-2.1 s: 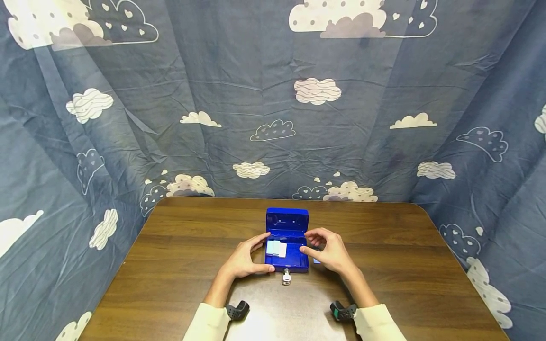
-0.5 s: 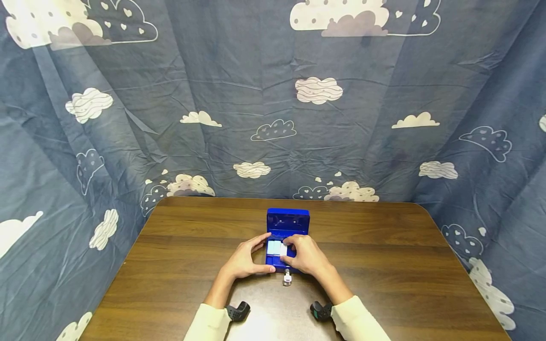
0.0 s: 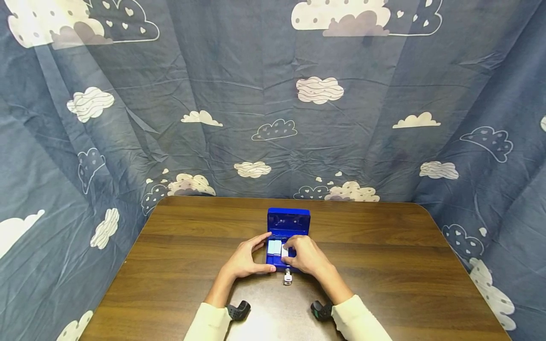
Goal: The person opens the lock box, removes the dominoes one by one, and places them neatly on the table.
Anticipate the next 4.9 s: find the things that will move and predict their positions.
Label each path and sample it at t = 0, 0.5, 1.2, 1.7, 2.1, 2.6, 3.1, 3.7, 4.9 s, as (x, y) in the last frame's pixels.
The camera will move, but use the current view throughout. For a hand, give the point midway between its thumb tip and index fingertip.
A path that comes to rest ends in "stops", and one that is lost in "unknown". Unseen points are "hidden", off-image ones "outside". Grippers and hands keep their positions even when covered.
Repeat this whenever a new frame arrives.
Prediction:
white domino: (285, 252) (285, 251) (287, 252) (288, 250) (291, 249) (296, 248) (302, 248) (312, 249) (326, 254)
right hand: (290, 252) (291, 251) (292, 251) (293, 250) (298, 249) (302, 249) (308, 248) (319, 249) (333, 254)

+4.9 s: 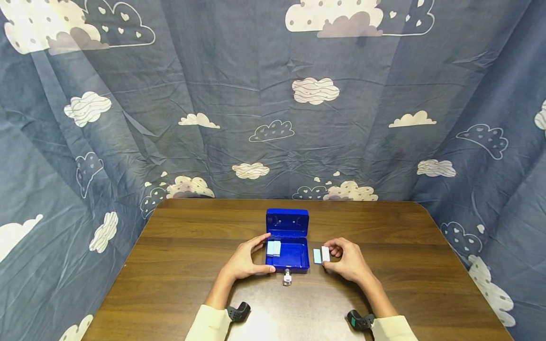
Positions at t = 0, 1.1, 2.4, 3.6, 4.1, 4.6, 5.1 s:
right hand: (332, 254) (332, 257) (331, 252) (307, 244) (298, 243) (292, 243) (288, 245)

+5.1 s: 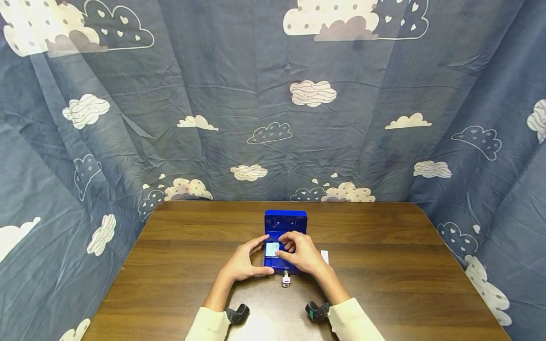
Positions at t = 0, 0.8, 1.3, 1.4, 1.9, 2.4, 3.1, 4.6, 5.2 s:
light blue domino: (276, 248) (275, 250) (276, 250) (276, 251) (279, 251) (281, 251) (286, 251) (308, 250) (320, 252)
right hand: (286, 246) (283, 252) (283, 254) (283, 253) (286, 251) (289, 251) (294, 252) (316, 250) (327, 252)

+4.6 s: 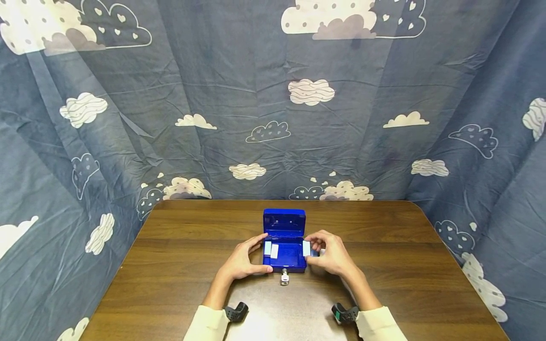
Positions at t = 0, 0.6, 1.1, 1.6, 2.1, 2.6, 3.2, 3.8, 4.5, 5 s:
light blue domino: (306, 248) (319, 250) (325, 252) (329, 254) stops
right hand: (314, 248) (325, 250) (332, 253) (337, 254) (340, 255) (340, 256) (340, 256) (340, 256) (340, 254) (341, 251)

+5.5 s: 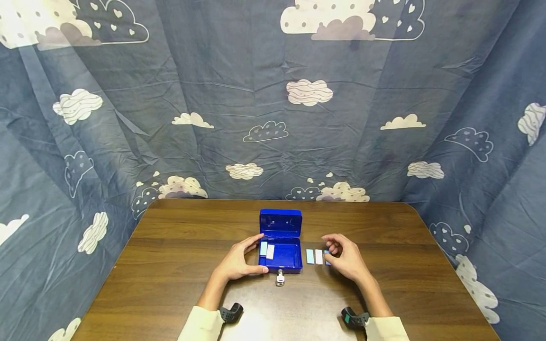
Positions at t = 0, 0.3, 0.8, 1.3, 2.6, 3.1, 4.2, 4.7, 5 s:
right hand: (332, 246) (326, 243) (318, 242) (311, 242) (285, 243) (281, 246) (277, 252) stops

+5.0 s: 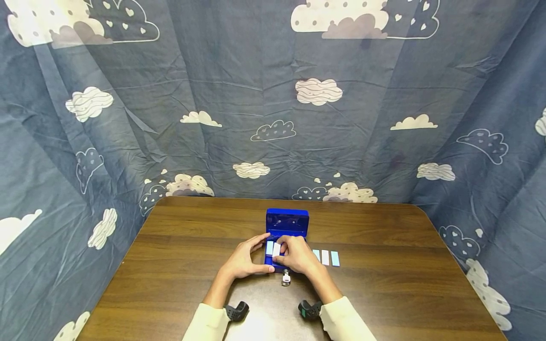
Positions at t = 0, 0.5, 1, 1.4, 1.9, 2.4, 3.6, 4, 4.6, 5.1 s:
white domino: (276, 249) (277, 248) (280, 248) (283, 249) (287, 247) (292, 246) (314, 248) (321, 248) (331, 251) (340, 253)
right hand: (283, 251) (284, 249) (287, 248) (290, 249) (294, 248) (299, 246) (321, 249) (328, 249) (338, 252) (345, 254)

